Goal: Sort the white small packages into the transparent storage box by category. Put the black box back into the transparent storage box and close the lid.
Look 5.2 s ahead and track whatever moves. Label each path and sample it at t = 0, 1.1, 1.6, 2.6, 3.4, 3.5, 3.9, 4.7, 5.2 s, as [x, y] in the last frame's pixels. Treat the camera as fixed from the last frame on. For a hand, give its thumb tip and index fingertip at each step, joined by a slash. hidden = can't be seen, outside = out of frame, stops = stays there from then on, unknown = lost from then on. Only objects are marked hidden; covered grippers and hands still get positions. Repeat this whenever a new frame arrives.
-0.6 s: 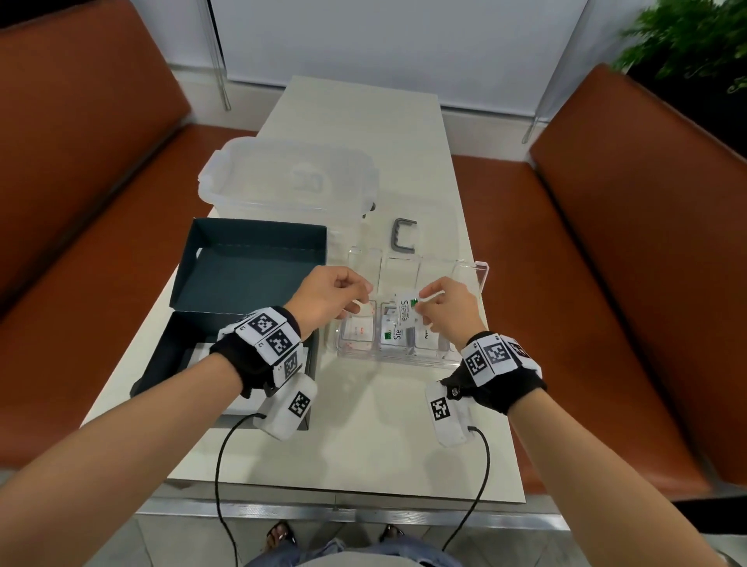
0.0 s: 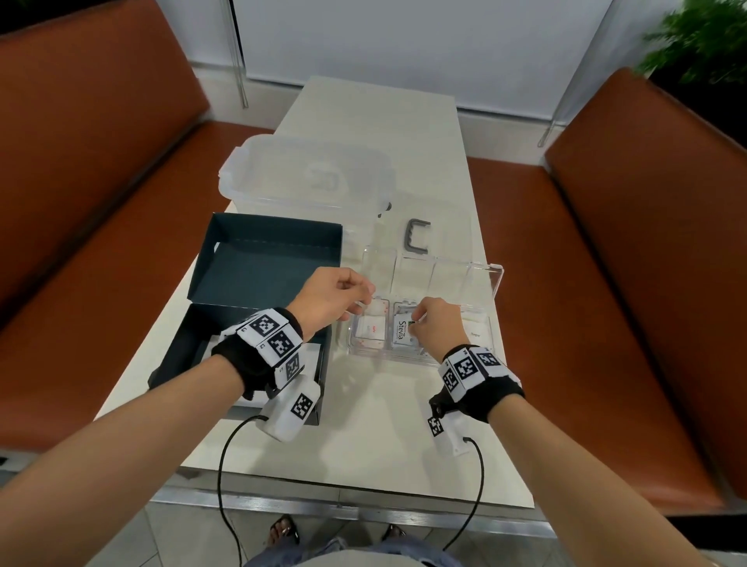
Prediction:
dark hinged cardboard box: [259, 302] [253, 322] [248, 291] [250, 322] [253, 143] [275, 115] [296, 142] [290, 182] [318, 184]
left hand: [369, 290]/[372, 291] [195, 312]/[203, 309] [188, 280]/[197, 268] [203, 311]/[189, 309] [206, 148]/[210, 150] [223, 118]/[236, 134] [230, 172]/[225, 162] [230, 179]/[225, 160] [377, 182]/[362, 179]
right hand: [417, 324]/[415, 319] [321, 316]/[331, 302] [330, 276]/[331, 275] [322, 314]/[338, 304] [337, 159]/[364, 147] [350, 119]/[379, 112] [334, 129]/[376, 127] [344, 196]/[358, 196] [471, 192]/[465, 193]

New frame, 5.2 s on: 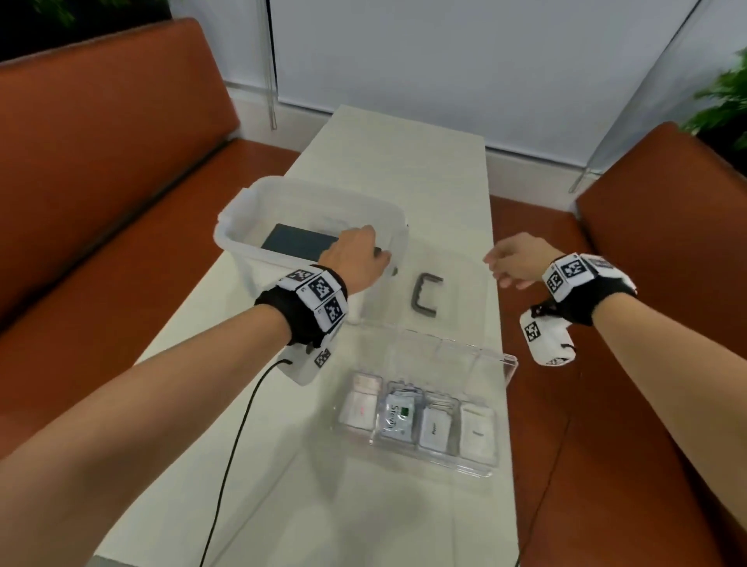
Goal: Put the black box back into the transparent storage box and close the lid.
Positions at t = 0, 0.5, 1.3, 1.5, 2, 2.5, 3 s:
transparent lid with grey handle: [432, 293] [432, 293] [512, 288] [551, 239] [423, 180] [316, 195] [314, 217]
left hand: [384, 248]/[369, 240] [386, 260]/[381, 259] [396, 259]/[389, 261] [412, 234]/[393, 213] [325, 172]/[313, 164] [211, 199]/[208, 202] [229, 218]/[220, 230]
right hand: [489, 263]/[483, 262] [467, 338]/[465, 327] [567, 277]/[567, 266] [618, 219]/[628, 205] [534, 133]/[553, 123] [381, 227]/[396, 224] [372, 239]/[401, 230]

